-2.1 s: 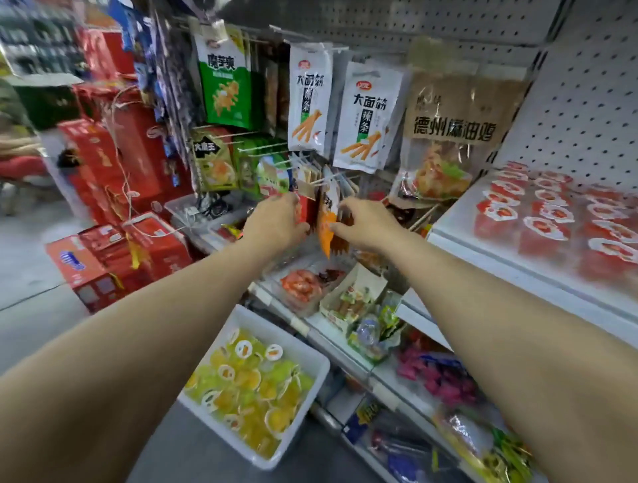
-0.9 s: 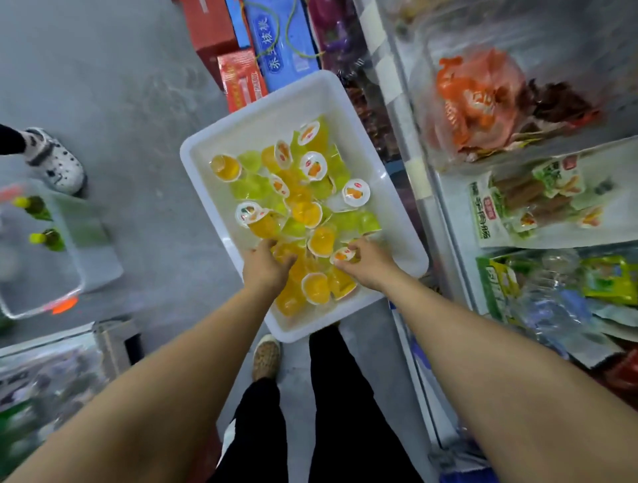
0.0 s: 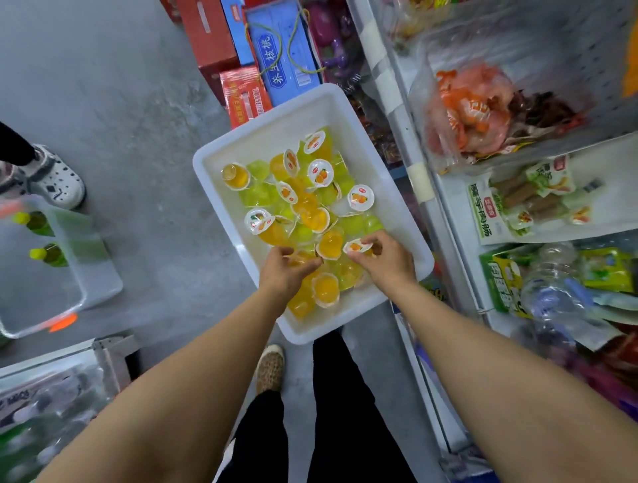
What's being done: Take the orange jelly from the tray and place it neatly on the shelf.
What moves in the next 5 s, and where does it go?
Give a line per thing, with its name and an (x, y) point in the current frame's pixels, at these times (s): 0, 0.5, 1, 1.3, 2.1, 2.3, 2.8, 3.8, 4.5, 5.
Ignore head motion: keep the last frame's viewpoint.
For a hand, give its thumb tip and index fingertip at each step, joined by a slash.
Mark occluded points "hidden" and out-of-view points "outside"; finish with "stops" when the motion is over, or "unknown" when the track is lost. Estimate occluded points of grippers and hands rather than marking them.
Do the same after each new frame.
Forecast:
orange jelly cup: (357, 249) (409, 275) hidden hidden hidden hidden hidden hidden hidden hidden
orange jelly cup: (300, 259) (312, 285) hidden hidden hidden hidden hidden hidden hidden hidden
left hand: (321, 258)/(296, 253) (318, 298)/(316, 261) unknown
right hand: (347, 251)/(361, 244) (403, 261)/(426, 263) unknown

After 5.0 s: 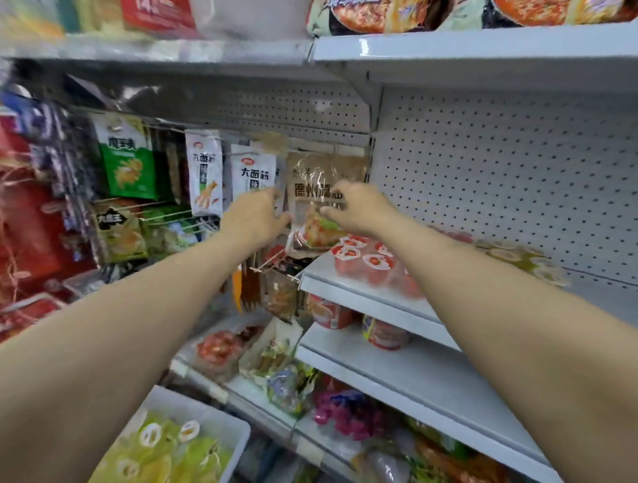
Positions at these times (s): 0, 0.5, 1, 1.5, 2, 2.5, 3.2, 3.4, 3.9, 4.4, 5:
orange jelly cup: hidden hidden (173, 476) (173, 476) (177, 477) (173, 443) (222, 308) (284, 264) (517, 241) (504, 290) (529, 295)
orange jelly cup: hidden hidden hidden hidden outside outside (194, 348) (244, 310) (452, 272) (493, 259) (542, 264)
left hand: (290, 211)/(275, 198) (159, 268)/(143, 250) (142, 383)/(127, 374) outside outside (150, 476)/outside (196, 361)/(198, 349) (251, 321)/(251, 309) (456, 258)/(433, 262) (495, 253)/(478, 252) (535, 252)/(521, 260)
right hand: (319, 208)/(333, 195) (174, 265)/(194, 252) (163, 379)/(176, 368) (166, 460)/(173, 449) outside/(178, 467) (168, 445)/(164, 431) (217, 290)/(229, 295) (281, 247)/(296, 252) (516, 228)/(537, 228) (500, 281)/(512, 283) (561, 247)/(540, 247)

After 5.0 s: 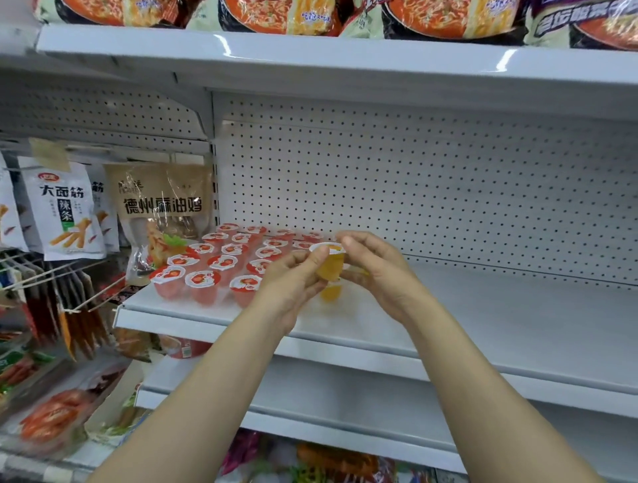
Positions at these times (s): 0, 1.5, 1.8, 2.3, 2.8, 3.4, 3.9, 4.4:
orange jelly cup: (329, 261) (375, 290) stops
left hand: (327, 250)/(324, 258) (351, 289)/(338, 264) (265, 246)/(256, 206) (23, 231)/outside outside outside outside outside
right hand: (344, 242)/(337, 243) (368, 261)/(380, 250) (310, 234)/(316, 207) (68, 229)/(95, 213) outside outside outside outside

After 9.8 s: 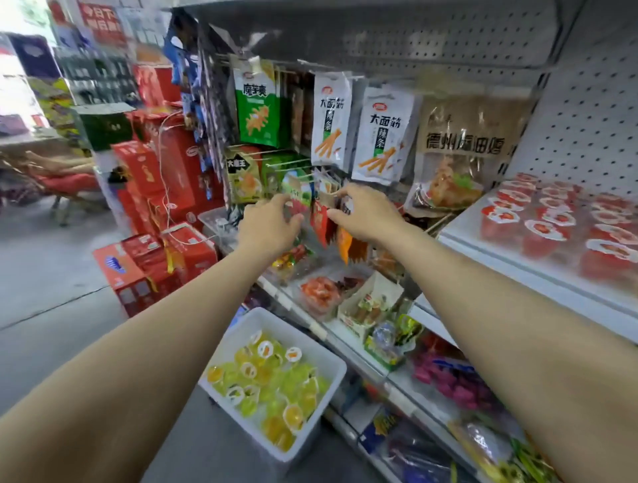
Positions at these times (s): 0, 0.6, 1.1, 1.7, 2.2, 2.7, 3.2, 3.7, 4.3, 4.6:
orange jelly cup: (265, 350) (265, 350) (265, 350) (261, 355) (269, 335) (310, 317) (494, 233) outside outside outside
orange jelly cup: hidden hidden (241, 349) (244, 358) (247, 343) (272, 334) (438, 259) outside outside outside
left hand: (301, 214)/(286, 197) (243, 316)/(232, 311) (247, 350)/(232, 349) (253, 361)/(242, 351) (259, 338)/(246, 340) (286, 326)/(277, 332) (459, 244)/(431, 245) outside outside outside
right hand: (326, 209)/(338, 193) (267, 313)/(274, 306) (260, 351)/(258, 339) (264, 363)/(254, 351) (261, 337)/(271, 335) (302, 310)/(311, 311) (492, 216)/(501, 219) outside outside outside

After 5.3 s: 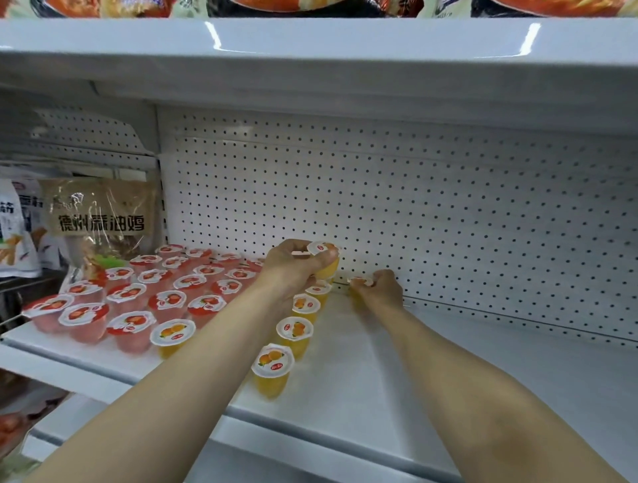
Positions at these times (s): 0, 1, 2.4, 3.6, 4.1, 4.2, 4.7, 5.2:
orange jelly cup: (360, 291) (389, 288) hidden hidden hidden hidden hidden hidden
orange jelly cup: (323, 260) (362, 287) hidden hidden hidden hidden hidden hidden
left hand: (337, 253)/(318, 248) (369, 293)/(365, 277) (148, 258)/(130, 240) outside outside outside outside outside
right hand: (351, 280)/(373, 278) (381, 277)/(391, 274) (175, 240)/(191, 217) outside outside outside outside outside

